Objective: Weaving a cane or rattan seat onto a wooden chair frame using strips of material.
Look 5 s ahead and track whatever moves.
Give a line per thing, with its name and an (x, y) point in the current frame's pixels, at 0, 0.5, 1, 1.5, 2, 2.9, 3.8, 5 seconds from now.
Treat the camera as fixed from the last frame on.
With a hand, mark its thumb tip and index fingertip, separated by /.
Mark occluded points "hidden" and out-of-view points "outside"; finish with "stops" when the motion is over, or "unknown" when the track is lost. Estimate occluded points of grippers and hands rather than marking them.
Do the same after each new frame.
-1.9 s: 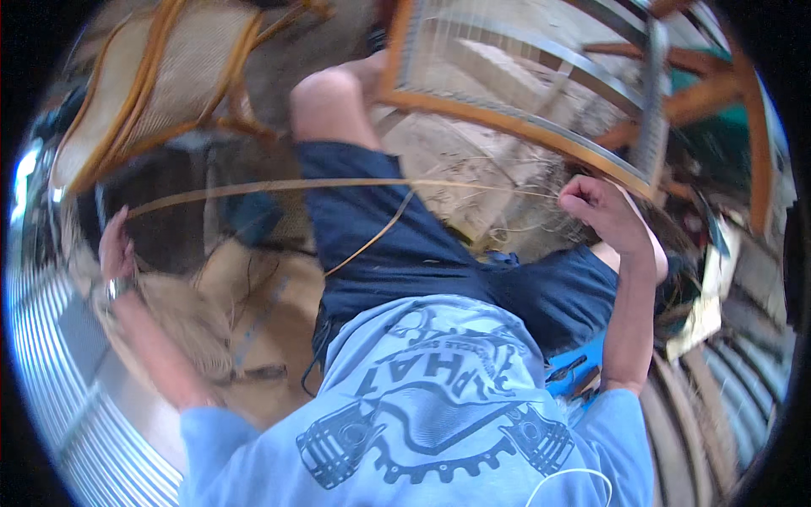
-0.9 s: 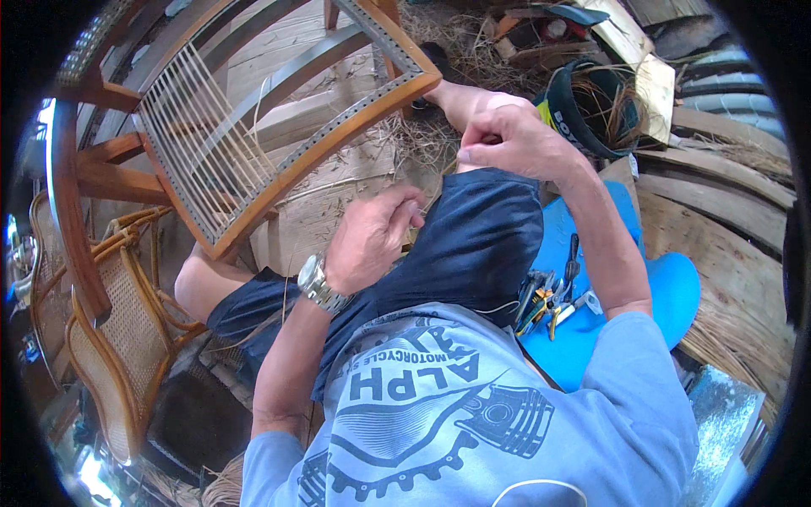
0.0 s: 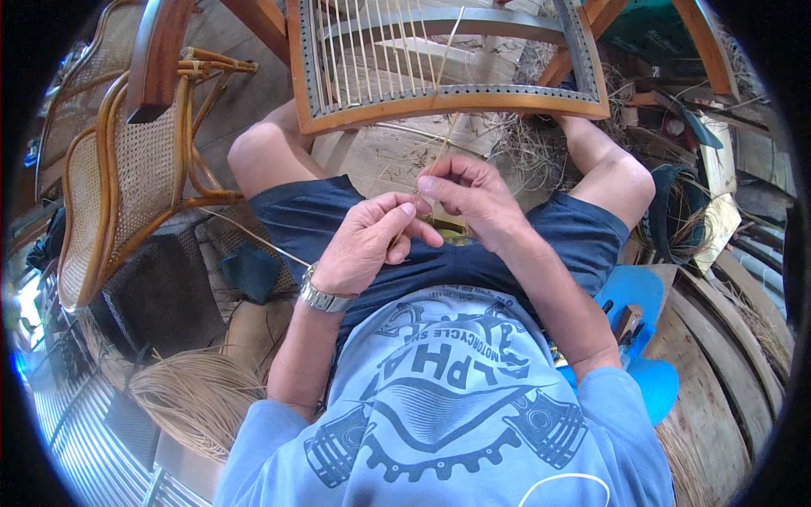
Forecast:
long loose rattan strip: (272, 247) (299, 259) (404, 271) (392, 272) (399, 295) (389, 239) (388, 251) (286, 264)
metal-bladed knife: hidden hidden hidden hidden hidden (556, 360) (565, 378) (502, 225)
left hand: (410, 206)/(429, 210) (427, 218)/(435, 214) (422, 134)/(425, 123) (398, 128)/(413, 120) (438, 173)/(442, 159) outside (390, 21)/(409, 15) (462, 198)/(466, 202)
right hand: (426, 181)/(424, 182) (484, 136)/(475, 135) (466, 162)/(451, 164) (458, 185)/(451, 193) (470, 158)/(462, 153) (561, 356)/(566, 356) (579, 370)/(574, 369) (504, 194)/(479, 182)

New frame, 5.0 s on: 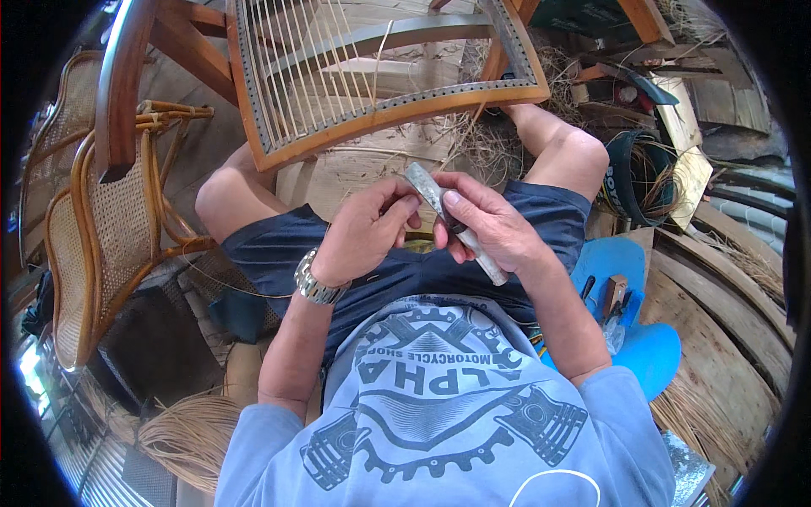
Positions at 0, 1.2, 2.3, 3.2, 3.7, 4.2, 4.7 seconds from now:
long loose rattan strip: (260, 295) (261, 301) (256, 331) (276, 330) (289, 342) (324, 298) (346, 324)
metal-bladed knife: (456, 223) (506, 174) (470, 216) (478, 213) (553, 187) (640, 261) hidden
left hand: (413, 206)/(419, 209) (419, 223)/(409, 198) (416, 198)/(425, 202) (405, 227)/(403, 227) (392, 259)/(395, 258) (337, 204)/(346, 210) (404, 203)/(414, 210)
right hand: (450, 193)/(428, 187) (506, 141)/(492, 134) (463, 186)/(443, 173) (473, 186)/(455, 179) (554, 155)/(539, 149) (643, 248)/(642, 247) (624, 240)/(628, 232)

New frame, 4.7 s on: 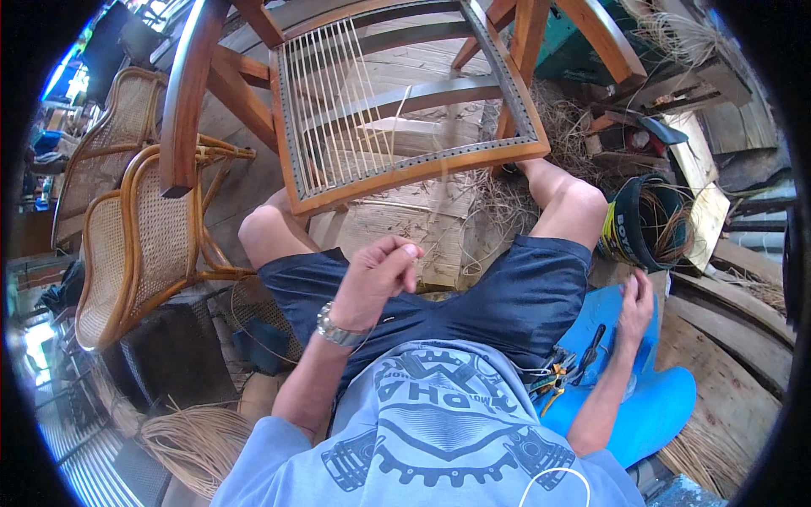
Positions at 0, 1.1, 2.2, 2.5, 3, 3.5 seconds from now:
long loose rattan strip: (355, 349) (377, 328) (370, 338) (386, 323) (386, 324) (396, 310)
left hand: (411, 249)/(421, 256) (387, 195)/(396, 187) (409, 229)/(410, 217) (399, 231)/(398, 217) (395, 224)/(394, 214) (378, 219)/(373, 209)
right hand: (629, 284)/(634, 276) (441, 205)/(430, 229) (431, 220)/(431, 224) (413, 226)/(414, 229) (411, 220)/(407, 213) (398, 212)/(397, 209)

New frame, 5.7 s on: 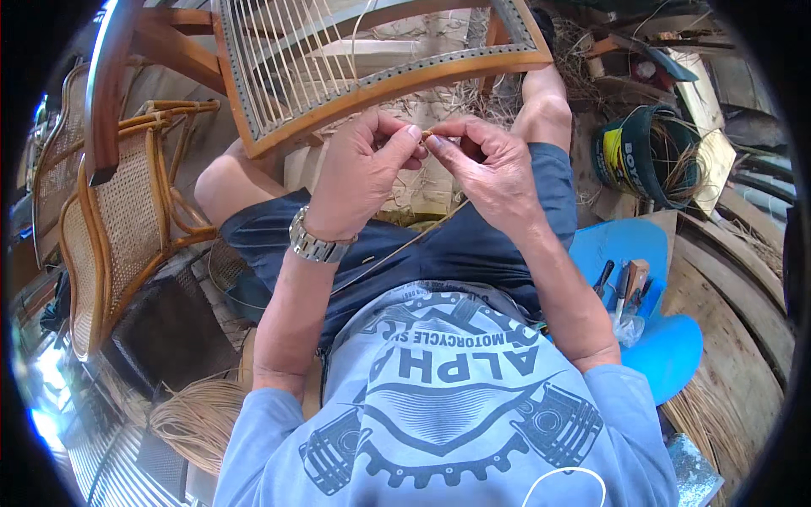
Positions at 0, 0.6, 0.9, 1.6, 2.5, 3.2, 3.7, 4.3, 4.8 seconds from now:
long loose rattan strip: (380, 264) (360, 273) (365, 267) (364, 265) (380, 248) (377, 247) (374, 268) (389, 279) (369, 286)
cane strand with short free end: (354, 35) (354, 35) (354, 35) (354, 35) (354, 35) (354, 35) (354, 35) (424, 141) (374, 143)
left hand: (417, 127)/(417, 135) (332, 114)/(341, 111) (371, 135)/(373, 135) (391, 153)/(391, 155) (410, 145)/(408, 148) (348, 46)/(344, 51) outside (433, 150)/(437, 142) (408, 170)/(406, 163)
right hand: (434, 145)/(428, 137) (436, 176)/(422, 175) (426, 164)/(417, 145) (412, 168)/(413, 152) (430, 154)/(431, 144) (516, 117)/(513, 116) (553, 142)/(545, 146) (529, 149)/(528, 139) (467, 170)/(470, 160)

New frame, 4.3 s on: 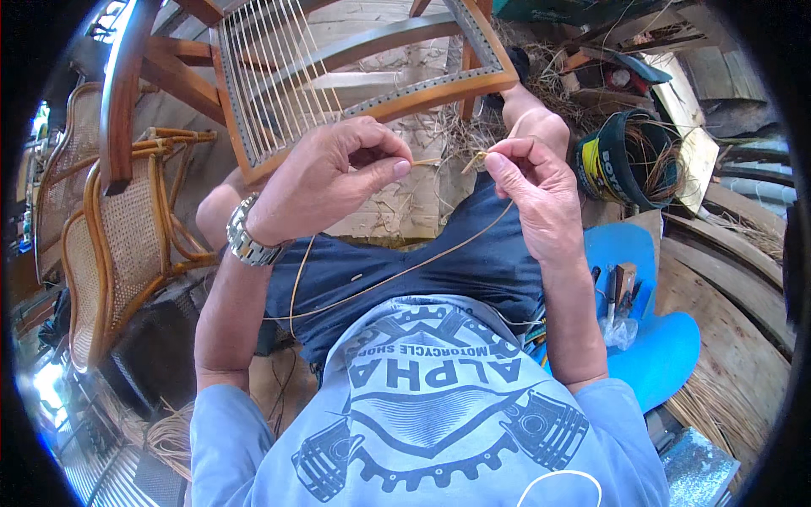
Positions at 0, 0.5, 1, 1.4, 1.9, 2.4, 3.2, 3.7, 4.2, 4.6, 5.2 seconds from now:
long loose rattan strip: (374, 286) (356, 294) (353, 292) (354, 292) (353, 292) (363, 281) (294, 301) (271, 305) stops
cane strand with short free end: (403, 164) (363, 166) (363, 171) (364, 171) (370, 168) (387, 161) (389, 172) (391, 171) (394, 176) (396, 179) (387, 179)
left hand: (405, 166)/(409, 160) (385, 186)/(384, 180) (382, 188)/(380, 181) (383, 189)/(382, 184) (391, 191)/(386, 183) (369, 182)/(347, 160) (395, 206)/(402, 199) (389, 224)/(400, 217) (394, 227)/(402, 218) (377, 234)/(389, 227) (392, 240)/(393, 235)
right hand: (493, 160)/(492, 151) (438, 183)/(441, 174) (430, 180)/(432, 172) (430, 183)/(432, 175) (425, 186)/(426, 177) (434, 181)/(433, 179) (426, 224)/(419, 210) (423, 250)/(419, 240) (412, 258)/(412, 260) (403, 255)/(407, 263) (419, 242)/(417, 257)

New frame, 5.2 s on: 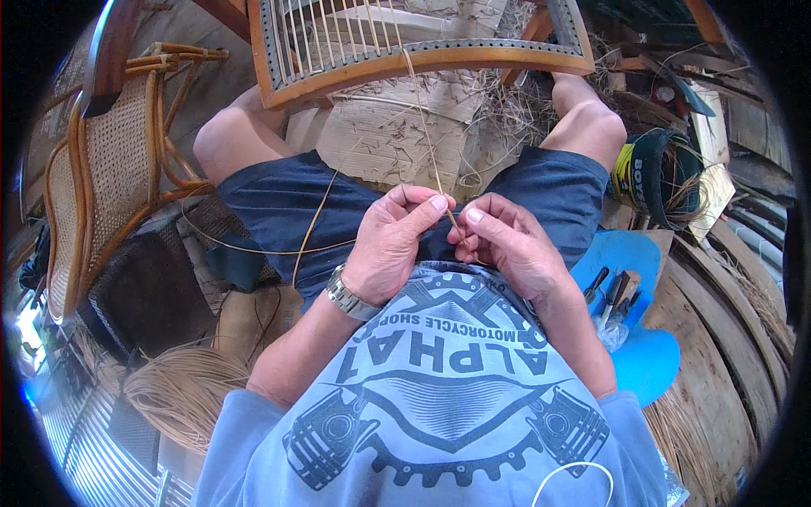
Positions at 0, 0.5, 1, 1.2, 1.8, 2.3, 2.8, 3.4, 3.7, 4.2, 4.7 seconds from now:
cane strand with short free end: (426, 129) (427, 129) (417, 128) (421, 130) (431, 129) (419, 126) (419, 126) (413, 133) (396, 141) (413, 127) (419, 126)
left hand: (439, 203)/(440, 197) (434, 197)/(440, 196) (413, 198)/(421, 200) (421, 200)/(422, 191) (423, 181)/(418, 182) (428, 208)/(440, 206) (410, 189)/(429, 184) (393, 187)/(411, 188) (402, 193)/(414, 193) (420, 199)/(420, 199) (433, 210)/(431, 198)
right hand: (471, 213)/(462, 228) (452, 229)/(450, 229) (446, 225)/(449, 224) (443, 227)/(447, 228) (434, 228)/(436, 231) (433, 235)/(432, 223) (436, 230)/(433, 237) (428, 229)/(420, 236) (442, 225)/(430, 224) (464, 219)/(453, 219) (470, 221)/(454, 217)

